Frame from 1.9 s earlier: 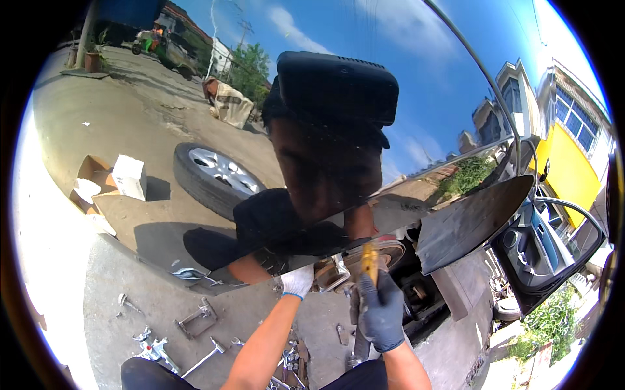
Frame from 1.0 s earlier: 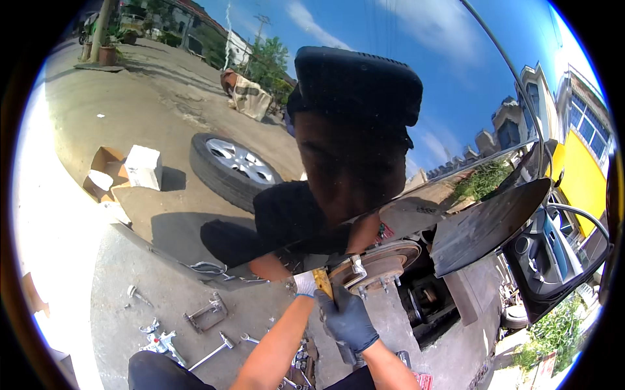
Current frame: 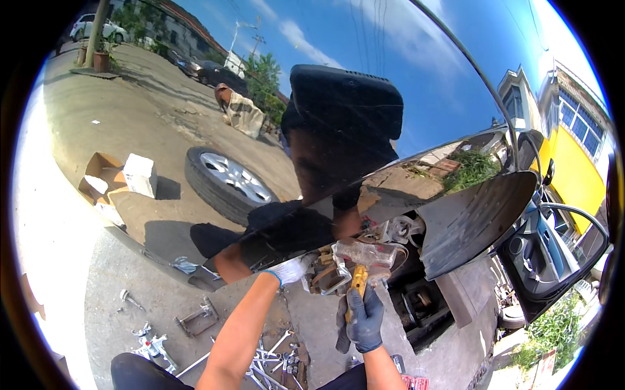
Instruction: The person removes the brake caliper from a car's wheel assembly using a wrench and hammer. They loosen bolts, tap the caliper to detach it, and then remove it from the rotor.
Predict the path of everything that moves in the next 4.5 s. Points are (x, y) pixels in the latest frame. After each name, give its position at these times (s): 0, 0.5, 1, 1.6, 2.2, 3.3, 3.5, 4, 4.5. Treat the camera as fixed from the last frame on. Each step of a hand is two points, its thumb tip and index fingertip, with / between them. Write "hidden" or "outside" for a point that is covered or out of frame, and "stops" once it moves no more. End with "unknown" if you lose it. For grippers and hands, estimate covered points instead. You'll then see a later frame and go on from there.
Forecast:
yellow-handled hammer: (358, 283) (366, 286) (346, 282) (340, 271) (345, 274) (325, 274) (368, 294) (435, 314) (367, 336)
silver combination wrench: hidden hidden hidden hidden hidden hidden hidden (254, 255) (245, 318)
left hand: (312, 257)/(314, 254) (321, 263)/(320, 261) (316, 260)/(314, 261) (316, 271)/(312, 267) (318, 264)/(315, 258) (314, 270)/(310, 263) (313, 271)/(312, 265) (263, 245)/(262, 245) (246, 330)/(239, 325)
right hand: (351, 291)/(347, 298) (355, 294)/(349, 299) (339, 291)/(335, 300) (338, 288)/(334, 297) (356, 287)/(351, 299) (334, 294)/(331, 304) (366, 310)/(359, 318) (411, 318)/(408, 320) (348, 343)/(348, 343)

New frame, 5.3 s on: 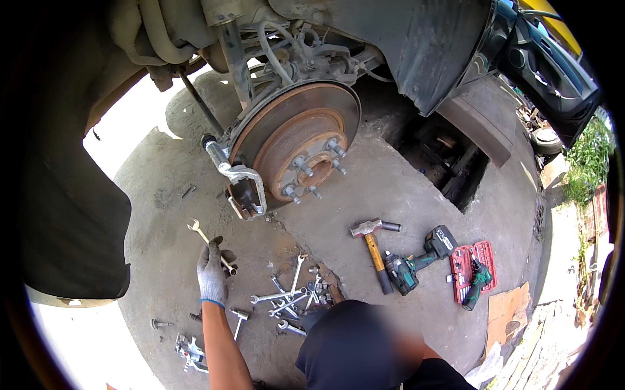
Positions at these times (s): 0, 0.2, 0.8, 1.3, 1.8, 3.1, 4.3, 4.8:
silver combination wrench: (212, 246) (189, 212) (219, 74) (228, 74) (232, 95) (240, 136) hidden hidden
long silver combination wrench: hidden hidden hidden (403, 266) (418, 50) (230, 19) hidden hidden
left hand: (213, 243)/(221, 239) (190, 209)/(196, 199) (226, 90)/(224, 88) (236, 93)/(231, 101) (245, 102)/(243, 107) (228, 150)/(239, 138) (206, 127)/(222, 124) (194, 104)/(209, 104)
right hand: (351, 333)/(351, 326) (333, 324)/(334, 317) (330, 285)/(332, 280) (390, 272)/(394, 261) (417, 34)/(402, 44) outside outside outside

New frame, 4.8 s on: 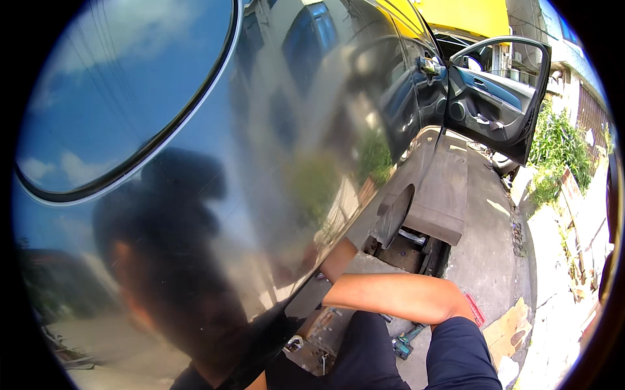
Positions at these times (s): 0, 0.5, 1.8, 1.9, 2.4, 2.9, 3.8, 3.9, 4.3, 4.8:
left hand: (250, 309)/(254, 303) (247, 316)/(250, 309) (178, 252)/(175, 238) (174, 249)/(171, 234) (252, 308)/(247, 300) (273, 307)/(271, 303) (282, 293)/(273, 293) (280, 293)/(278, 290) (274, 294)/(284, 296) (262, 358)/(261, 356)
right hand: (253, 294)/(248, 278) (248, 297)/(244, 284) (229, 322)/(227, 312) (227, 322)/(224, 312) (246, 313)/(241, 307) (276, 278)/(277, 268) (285, 286)/(289, 278) (284, 284)/(290, 276) (293, 277)/(297, 269) (295, 279)/(296, 270)

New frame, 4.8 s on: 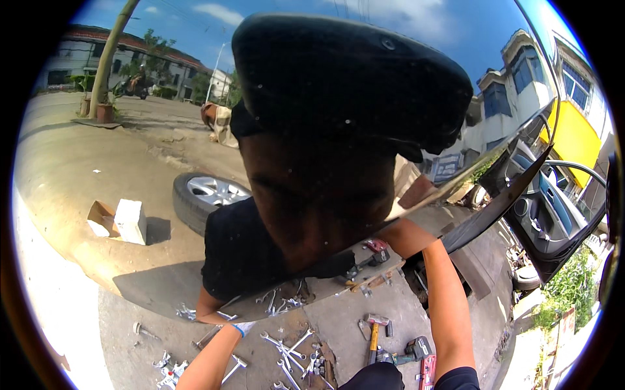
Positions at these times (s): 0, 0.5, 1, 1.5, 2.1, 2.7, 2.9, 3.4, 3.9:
silver combination wrench: hidden hidden hidden (280, 291) (244, 316) (245, 310) (242, 320) (254, 302) (257, 306)
long silver combination wrench: hidden hidden hidden (437, 227) (285, 293) (287, 289) (284, 289) stops
left hand: (265, 287)/(265, 285) (288, 285)/(290, 289) (288, 289)/(290, 281) (258, 302)/(250, 292) (245, 334)/(250, 343) (245, 322)/(241, 326) (250, 323)/(251, 329) (256, 317)/(247, 321) (254, 321)/(241, 322)
right hand: (381, 218)/(382, 213) (386, 223)/(387, 216) (385, 219)/(389, 218) (377, 244)/(390, 252) (297, 289)/(293, 274) (305, 272)/(306, 264) (307, 270)/(308, 263) stops

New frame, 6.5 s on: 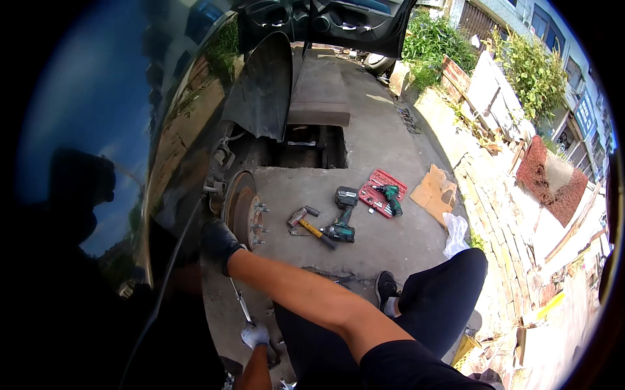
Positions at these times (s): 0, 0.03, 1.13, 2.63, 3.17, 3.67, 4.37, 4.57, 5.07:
silver combination wrench: (248, 317) (248, 315) (257, 327) (216, 299) (203, 300) (202, 290) (205, 299) (209, 300) (232, 289)
long silver combination wrench: (234, 286) (233, 284) (230, 284) (219, 283) hidden hidden hidden hidden hidden
left hand: (252, 318)/(254, 325) (252, 318)/(253, 325) (236, 284)/(237, 284) (221, 296)/(219, 291) (208, 295)/(209, 294) (210, 305)/(211, 303) (216, 313)/(217, 311) (217, 308)/(218, 306) (236, 297)/(233, 285)
right hand: (204, 252)/(209, 250) (204, 252)/(209, 251) (206, 253)/(208, 248) (207, 252)/(208, 247) (210, 279)/(201, 267) (218, 271)/(214, 262) (215, 273)/(211, 264) (219, 274)/(213, 264) (230, 229)/(227, 204)

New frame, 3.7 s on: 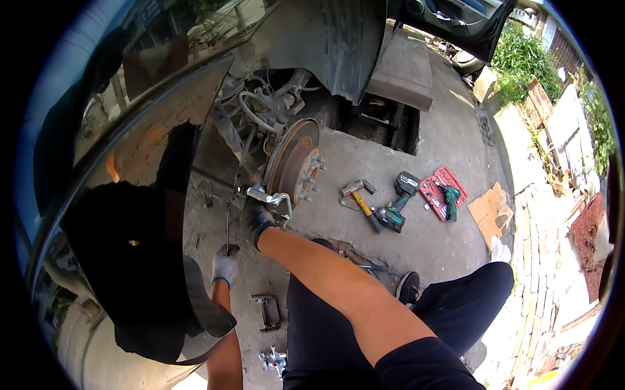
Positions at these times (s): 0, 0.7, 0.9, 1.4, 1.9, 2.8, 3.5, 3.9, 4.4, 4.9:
silver combination wrench: (228, 234) (228, 244) (232, 246) (261, 241) (258, 239) (255, 241) (265, 244) (265, 245) (267, 274) (270, 269)
left hand: (231, 251)/(233, 250) (235, 261)/(237, 259) (238, 256)/(239, 254) (262, 251)/(263, 238) (262, 240)/(263, 238) (263, 246)/(263, 241) (271, 239)/(272, 238) (272, 239)/(271, 239) (271, 284)/(268, 288) (276, 281)/(272, 286)
right hand: (252, 219)/(250, 209) (247, 221)/(246, 210) (251, 222)/(248, 210) (275, 174)/(279, 147) (257, 176)/(264, 152) (259, 176)/(264, 154) (261, 175)/(268, 154) (261, 177)/(266, 154) (257, 177)/(263, 159) (261, 172)/(265, 161)

